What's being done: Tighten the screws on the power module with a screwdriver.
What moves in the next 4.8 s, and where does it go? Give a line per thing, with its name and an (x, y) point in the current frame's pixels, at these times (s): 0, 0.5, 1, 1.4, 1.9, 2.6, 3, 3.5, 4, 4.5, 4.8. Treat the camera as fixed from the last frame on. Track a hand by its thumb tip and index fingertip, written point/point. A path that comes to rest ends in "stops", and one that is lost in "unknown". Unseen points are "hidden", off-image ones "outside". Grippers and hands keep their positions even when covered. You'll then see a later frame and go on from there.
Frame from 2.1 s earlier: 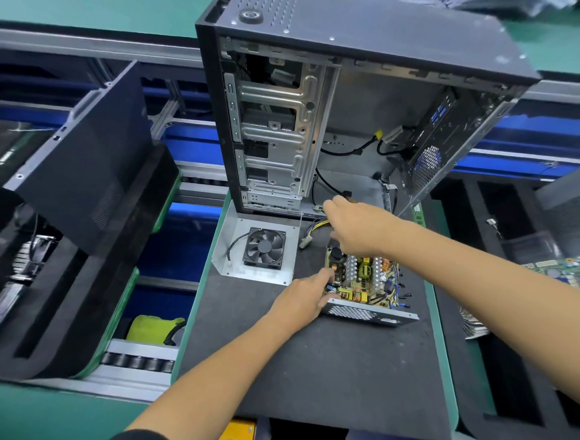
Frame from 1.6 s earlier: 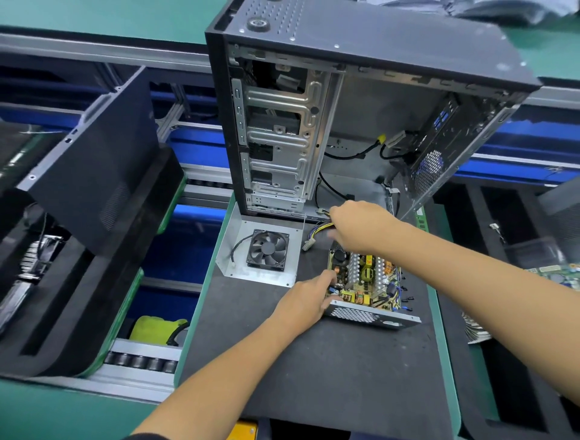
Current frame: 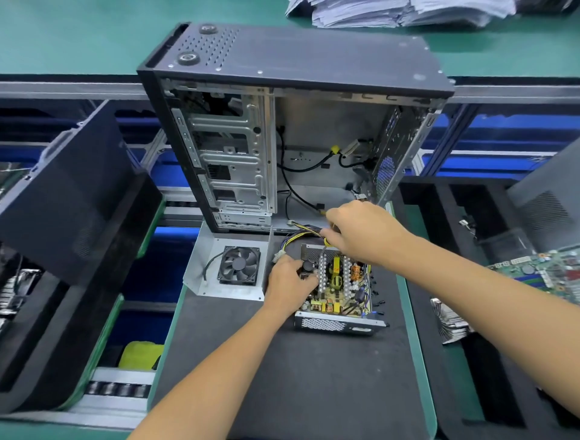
yellow and black screwdriver: (327, 238) (318, 243) (320, 244) (322, 246) (321, 250) (308, 255) (304, 251) (304, 253) (304, 253) (304, 252) (308, 255)
left hand: (314, 272)/(304, 278) (313, 282)/(307, 283) (311, 281)/(300, 279) (308, 284)/(300, 288) (309, 284)/(298, 290) (311, 285)/(302, 288) (292, 282)/(297, 277) (293, 285)/(298, 278) (291, 280)/(296, 276) (295, 274)/(298, 271) (296, 278)/(299, 277)
right hand: (321, 223)/(341, 228) (308, 230)/(327, 233) (311, 231)/(329, 234) (313, 235)/(330, 237) (309, 245)/(320, 240) (299, 247)/(311, 246) (296, 243)/(309, 241) (296, 250)/(311, 246) (296, 247)/(309, 244) (295, 242)/(306, 241) (298, 242)/(311, 243)

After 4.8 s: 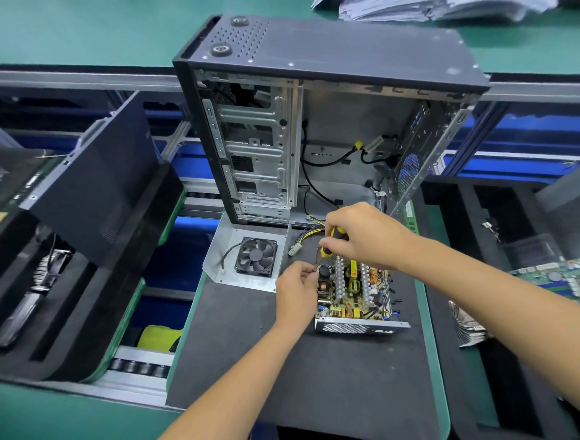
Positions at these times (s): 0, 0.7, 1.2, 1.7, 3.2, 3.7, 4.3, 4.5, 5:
yellow and black screwdriver: (328, 249) (330, 239) (332, 246) (349, 237) (362, 259) (360, 260) (357, 258) (349, 259) (368, 229)
left hand: (313, 272)/(316, 270) (311, 261)/(318, 264) (318, 269)/(319, 273) (336, 269)/(333, 272) (330, 245)/(336, 240) (333, 245)/(347, 247) (332, 245)/(348, 252) (353, 273)/(351, 253) (345, 304)/(346, 241)
right hand: (319, 235)/(331, 237) (317, 222)/(331, 224) (320, 226)/(337, 232) (333, 217)/(359, 225) (361, 267)/(380, 271) (362, 263)/(373, 270) (363, 266)/(370, 271) (358, 265)/(369, 265) (356, 229)/(387, 244)

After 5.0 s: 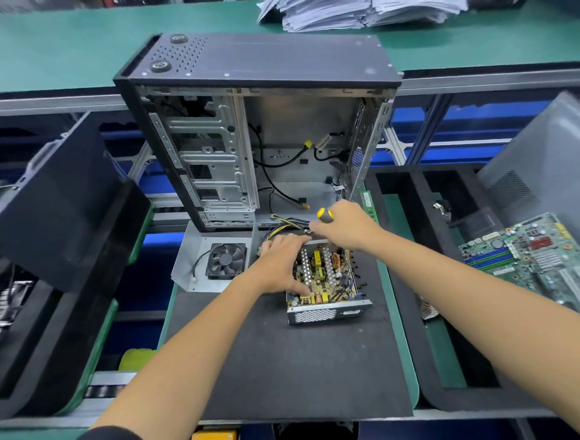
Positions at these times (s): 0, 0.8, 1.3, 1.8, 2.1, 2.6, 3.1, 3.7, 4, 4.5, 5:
open power supply module: (323, 281) (319, 284) (319, 284) (323, 288) (325, 291) (325, 294) (322, 303) (325, 299) stops
yellow and black screwdriver: (323, 219) (276, 231) (267, 252) (274, 272) (280, 273) (286, 277) hidden hidden hidden hidden hidden
left hand: (313, 293)/(309, 234) (294, 283)/(290, 268) (281, 284)/(277, 290) (287, 300)/(284, 304) (291, 300)/(286, 297) (284, 306)/(284, 302) (284, 306)/(292, 306) (289, 308)/(285, 307) (283, 310)/(279, 308) (284, 309)/(281, 305) (286, 309)/(282, 301)
right hand: (312, 221)/(340, 230) (245, 195)/(258, 227) (251, 244)/(266, 241) (268, 281)/(273, 275) (275, 283)/(279, 274) (280, 285)/(283, 279) (278, 282)/(278, 279) (286, 282)/(283, 274) (285, 279)/(284, 281) (277, 277)/(282, 273) (280, 272)/(286, 271)

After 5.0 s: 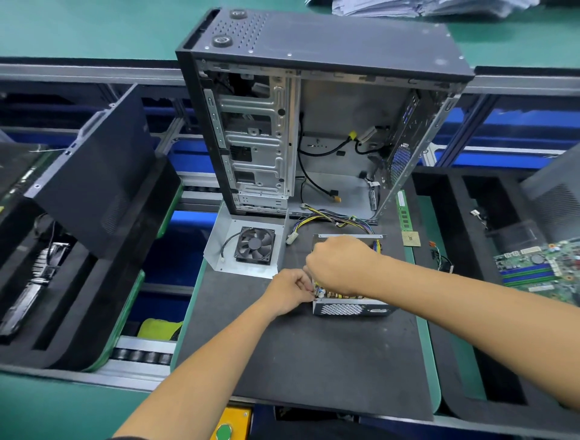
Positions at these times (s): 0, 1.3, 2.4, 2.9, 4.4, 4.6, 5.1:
open power supply module: (352, 292) (351, 295) (345, 280) stops
yellow and black screwdriver: hidden hidden (421, 222) (435, 230) (408, 216) (404, 216) (402, 216)
left hand: (311, 299)/(309, 291) (312, 296)/(309, 292) (407, 241)/(404, 242) (396, 250)/(403, 244) (380, 257)/(378, 259) (377, 257)/(375, 258) (372, 254)/(372, 255)
right hand: (315, 262)/(320, 262) (315, 275)/(311, 269) (411, 216)/(428, 222) (426, 222)/(440, 228) (405, 189)/(418, 200) (404, 187)/(414, 197) (406, 188)/(410, 198)

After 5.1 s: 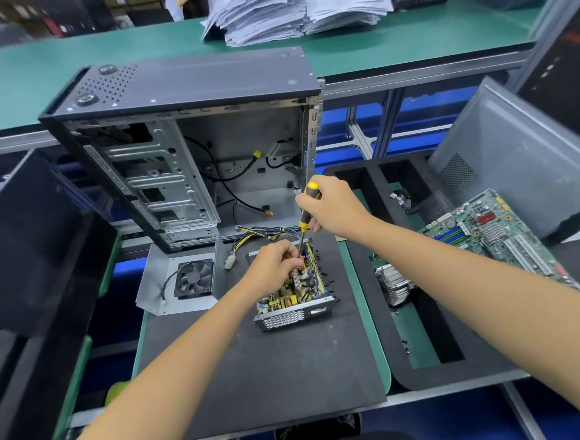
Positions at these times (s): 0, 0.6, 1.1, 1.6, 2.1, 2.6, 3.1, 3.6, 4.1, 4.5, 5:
yellow and black screwdriver: (305, 220) (312, 220) (318, 217) (343, 219) (340, 231) (323, 257) (318, 264) (317, 265) (314, 275) (311, 283) (313, 284)
left hand: (298, 259)/(296, 261) (312, 257)/(315, 249) (319, 258)/(313, 235) (316, 289)/(336, 289) (306, 286)/(323, 299) (316, 298)/(302, 297) (315, 295)/(307, 293) (314, 294)/(307, 292) (313, 291)/(303, 292) (315, 293)/(310, 288) (314, 295)/(308, 291)
right hand: (301, 194)/(309, 202) (304, 201)/(315, 207) (310, 194)/(320, 199) (339, 204)/(348, 206) (337, 217)/(344, 219) (315, 250)/(320, 249) (311, 262)/(313, 260) (312, 266)/(313, 262) (302, 277)/(305, 265) (320, 273)/(312, 269) (318, 267)/(316, 270)

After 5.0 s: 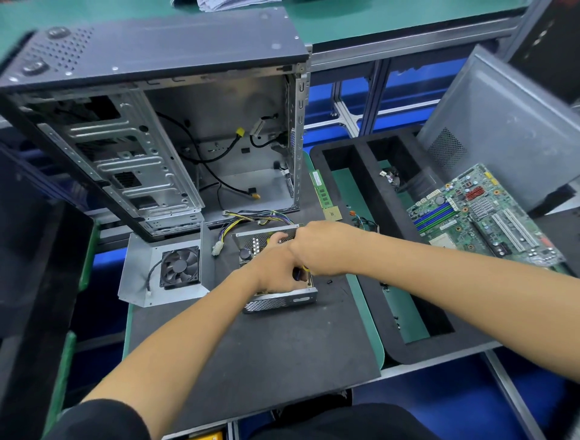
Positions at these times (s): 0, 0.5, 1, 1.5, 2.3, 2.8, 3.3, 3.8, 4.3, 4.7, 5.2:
yellow and black screwdriver: (305, 268) (308, 266) (310, 263) (312, 261) (307, 266) hidden hidden hidden hidden (343, 204) (360, 198)
left hand: (306, 278)/(300, 274) (304, 275)/(300, 275) (307, 277)/(301, 277) (307, 277)/(308, 279) (307, 276)/(301, 276) (306, 277)/(298, 275) (306, 276)/(301, 275) (308, 275)/(301, 274) (308, 277)/(301, 278) (323, 241)/(325, 244) (305, 217)/(307, 217)
right hand: (310, 250)/(309, 252) (309, 250)/(309, 249) (308, 259)/(306, 253) (316, 258)/(312, 255) (310, 244)/(313, 248) (295, 254)/(303, 247) (311, 253)/(308, 244) (312, 262)/(295, 245) (307, 258)/(309, 255) (336, 189)/(351, 192) (354, 191)/(363, 195)

